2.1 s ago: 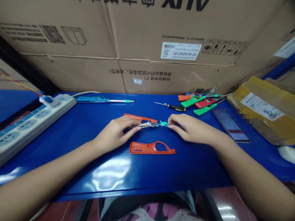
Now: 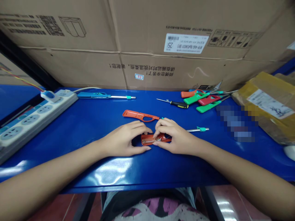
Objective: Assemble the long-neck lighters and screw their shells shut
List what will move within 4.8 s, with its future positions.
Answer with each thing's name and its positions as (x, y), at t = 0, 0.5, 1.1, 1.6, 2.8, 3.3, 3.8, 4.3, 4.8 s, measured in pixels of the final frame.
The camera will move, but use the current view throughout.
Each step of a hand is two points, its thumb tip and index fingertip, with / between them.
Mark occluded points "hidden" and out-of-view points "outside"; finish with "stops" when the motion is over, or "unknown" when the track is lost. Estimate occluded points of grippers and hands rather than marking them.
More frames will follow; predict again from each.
orange lighter shell half: (150, 140) (152, 139) (153, 138) (154, 138) (152, 136) (150, 136) (150, 136) (152, 136) (154, 135)
left hand: (149, 146)/(153, 136) (146, 140)/(153, 136) (147, 145)/(158, 140) (146, 143)/(156, 140) (146, 142)/(154, 136) (145, 142)/(152, 133) (146, 142)/(153, 133) (147, 141)/(156, 136) (142, 142)/(157, 138)
right hand: (155, 142)/(156, 142) (161, 131)/(157, 133) (164, 130)/(164, 130) (164, 132)/(164, 131) (161, 128)/(160, 127) (161, 131)/(157, 133) (161, 134)/(158, 135) (165, 130)/(164, 132) (164, 139)/(161, 140)

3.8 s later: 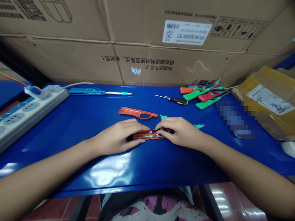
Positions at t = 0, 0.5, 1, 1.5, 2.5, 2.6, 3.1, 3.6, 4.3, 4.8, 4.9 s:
orange lighter shell half: (147, 136) (149, 136) (151, 134) (153, 133) stops
lighter inner assembly with gas tank and metal neck: (159, 135) (160, 136) (159, 135) (166, 133) stops
left hand: (143, 141)/(151, 132) (144, 140)/(154, 134) (139, 141)/(155, 136) (134, 142)/(155, 135) (138, 139)/(155, 134) stops
right hand: (159, 132)/(156, 133) (164, 128)/(162, 130) (162, 138)/(159, 138) (173, 134)/(170, 133) (169, 141)/(170, 133) (169, 140)/(170, 133) (176, 134)/(172, 135) (176, 134)/(176, 134) (175, 132)/(173, 137) (175, 132)/(170, 139) (175, 133)/(171, 139)

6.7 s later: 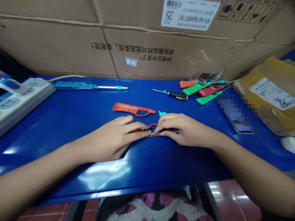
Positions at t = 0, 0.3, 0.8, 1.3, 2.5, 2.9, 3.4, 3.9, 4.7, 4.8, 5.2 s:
orange lighter shell half: (150, 131) (150, 131) (150, 133) (150, 134) (151, 134) stops
lighter inner assembly with gas tank and metal neck: (159, 134) (158, 134) (158, 136) (157, 136) (157, 139) (157, 139) (157, 139) (159, 140) (161, 140) (161, 140) (157, 141)
left hand: (131, 140)/(152, 135) (129, 141)/(151, 135) (130, 142)/(151, 137) (131, 143)/(150, 137) (129, 148)/(153, 139) (130, 146)/(153, 139) (135, 146)/(152, 140) (132, 146)/(153, 142) (132, 147)/(152, 142) (133, 147)/(153, 143) (130, 150)/(152, 142)
right hand: (162, 133)/(156, 136) (161, 135)/(155, 137) (161, 136)/(157, 138) (158, 137)/(155, 138) (163, 139)/(163, 143) (163, 136)/(162, 141) (164, 136)/(161, 140) (164, 139)/(159, 142) (165, 141)/(160, 143) (166, 141)/(160, 142) (164, 143)/(164, 147)

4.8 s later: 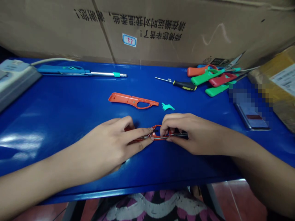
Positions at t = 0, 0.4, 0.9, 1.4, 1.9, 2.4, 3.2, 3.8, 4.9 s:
lighter inner assembly with gas tank and metal neck: (165, 137) (160, 138) (162, 138) (162, 138) (162, 138) (161, 138) (172, 137) (172, 135) (162, 137)
small teal plastic trigger: (168, 107) (168, 107) (168, 107) (168, 107) (168, 107) (168, 107) (166, 110) (171, 113) (163, 129)
right hand: (170, 138)/(164, 139) (168, 140)/(168, 144) (169, 135)/(166, 139) (169, 135)/(165, 139) (169, 135)/(165, 140) (166, 133)/(165, 135) (165, 113)/(165, 111) (165, 117)/(162, 115) (163, 133)/(159, 130)

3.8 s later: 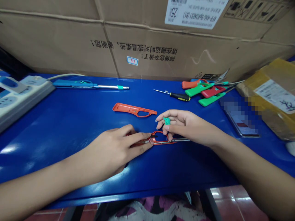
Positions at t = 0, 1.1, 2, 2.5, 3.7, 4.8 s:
lighter inner assembly with gas tank and metal neck: (169, 141) (160, 143) (160, 143) (160, 142) (159, 141) (161, 143)
small teal plastic trigger: (167, 121) (161, 135) (158, 137) (157, 136) (155, 135) (157, 138)
right hand: (162, 125)/(159, 123) (161, 140)/(158, 136) (168, 140)/(168, 143) (166, 137)/(167, 141) (162, 136)/(165, 140) (167, 142)/(169, 145)

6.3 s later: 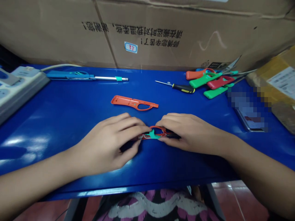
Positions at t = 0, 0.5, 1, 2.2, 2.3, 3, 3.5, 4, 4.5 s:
orange lighter shell half: (147, 135) (141, 134) (140, 130) (139, 132) (139, 132) (139, 132) (143, 132) stops
lighter inner assembly with gas tank and metal neck: (168, 134) (163, 133) (162, 127) (153, 134) stops
small teal plastic trigger: (153, 135) (149, 134) (148, 131) stops
left hand: (140, 140)/(152, 132) (146, 137)/(153, 132) (145, 134)/(150, 129) (145, 134)/(146, 131) (144, 134)/(146, 131) (142, 134)/(145, 133) (143, 135)/(146, 136) (142, 135)/(148, 134) (143, 134)/(149, 134)
right hand: (162, 140)/(159, 135) (155, 138)/(150, 130) (154, 133)/(151, 126) (151, 130)/(150, 134) (151, 130)/(151, 133) (151, 129)/(152, 133) (151, 130)/(152, 133) (151, 130)/(152, 136) (152, 129)/(154, 137)

